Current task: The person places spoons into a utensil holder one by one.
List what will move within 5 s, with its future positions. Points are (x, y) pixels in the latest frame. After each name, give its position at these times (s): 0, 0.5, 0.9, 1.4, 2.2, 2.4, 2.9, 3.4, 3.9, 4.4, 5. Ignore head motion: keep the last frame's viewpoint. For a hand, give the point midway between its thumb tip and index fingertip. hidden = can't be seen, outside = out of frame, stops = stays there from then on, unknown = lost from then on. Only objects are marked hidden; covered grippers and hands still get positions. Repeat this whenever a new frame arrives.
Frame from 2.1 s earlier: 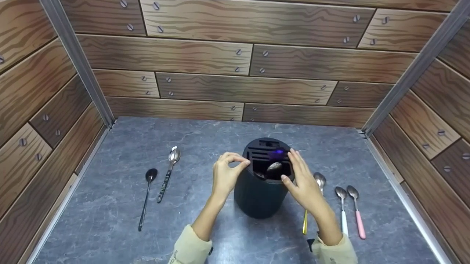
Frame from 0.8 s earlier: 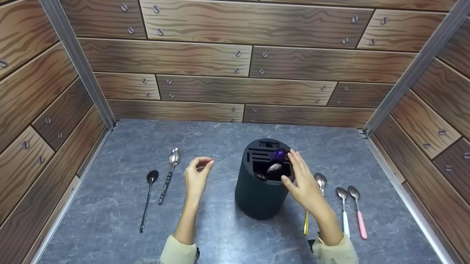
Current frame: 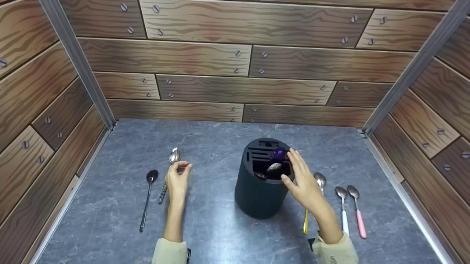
silver spoon with dark patterned handle: (168, 175) (168, 175) (168, 175) (170, 174) (181, 180) (182, 180) (188, 179) (196, 169) (202, 165) (206, 161) (212, 149)
left hand: (197, 167) (187, 172) (183, 178) (177, 183) (190, 183) (192, 184) (197, 185) (205, 178) (210, 173) (213, 169) (221, 161)

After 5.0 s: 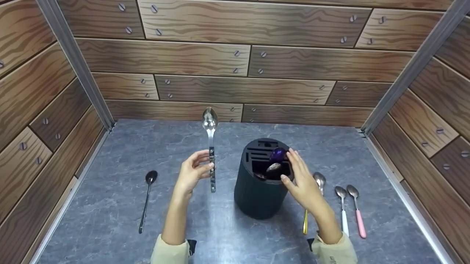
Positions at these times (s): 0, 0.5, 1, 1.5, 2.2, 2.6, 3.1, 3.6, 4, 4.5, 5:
silver spoon with dark patterned handle: (211, 150) (224, 140) (234, 131) (248, 139) (249, 146) hidden hidden hidden hidden hidden hidden
left hand: (220, 161) (232, 152) (245, 145) (256, 151) (257, 157) (249, 161) (236, 166) (220, 167) (209, 168) (195, 176) (177, 181)

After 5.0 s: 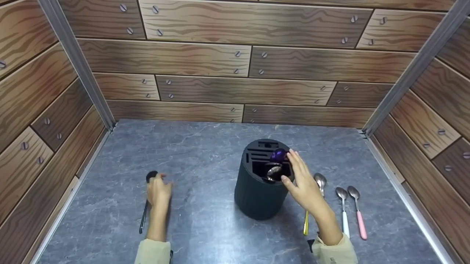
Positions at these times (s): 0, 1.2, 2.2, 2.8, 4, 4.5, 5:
long black spoon: (147, 202) (147, 197) (154, 199) (164, 194) (183, 180) (191, 177) (193, 172)
left hand: (178, 182) (157, 196) (162, 196) (173, 190) (192, 177) (200, 174) (202, 170)

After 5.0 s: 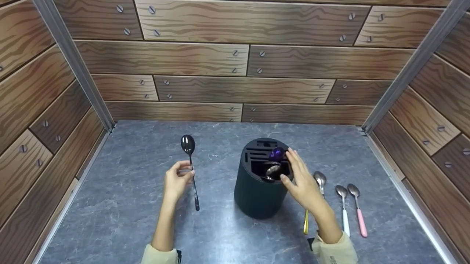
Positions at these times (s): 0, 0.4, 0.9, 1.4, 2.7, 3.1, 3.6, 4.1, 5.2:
long black spoon: (192, 172) (194, 167) (198, 162) (205, 154) (253, 152) (259, 155) (276, 155) stops
left hand: (201, 170) (203, 166) (207, 161) (215, 155) (261, 159) (262, 166) (263, 164) (268, 170) (268, 167)

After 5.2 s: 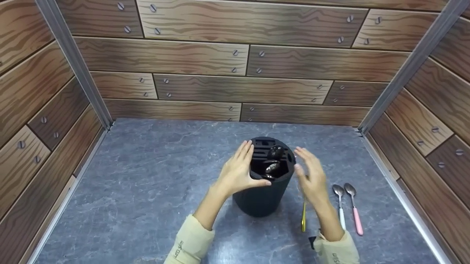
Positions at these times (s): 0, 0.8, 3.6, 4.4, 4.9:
long gold spoon: (304, 207) (304, 207) (303, 202) (308, 192) (311, 186)
right hand: (300, 161) (312, 186) (308, 200) (312, 191) (316, 185)

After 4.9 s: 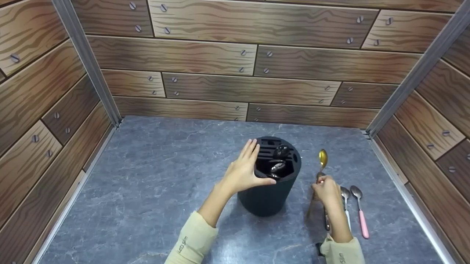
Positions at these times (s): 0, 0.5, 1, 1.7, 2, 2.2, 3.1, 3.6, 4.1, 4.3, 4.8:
long gold spoon: (316, 185) (318, 178) (322, 169) (328, 158) (329, 149) (332, 145) (320, 136) (308, 145) (292, 160) stops
right hand: (321, 186) (322, 180) (327, 173) (332, 163) (332, 158) (333, 154) (319, 147) (310, 154) (307, 165) (312, 170) (321, 173)

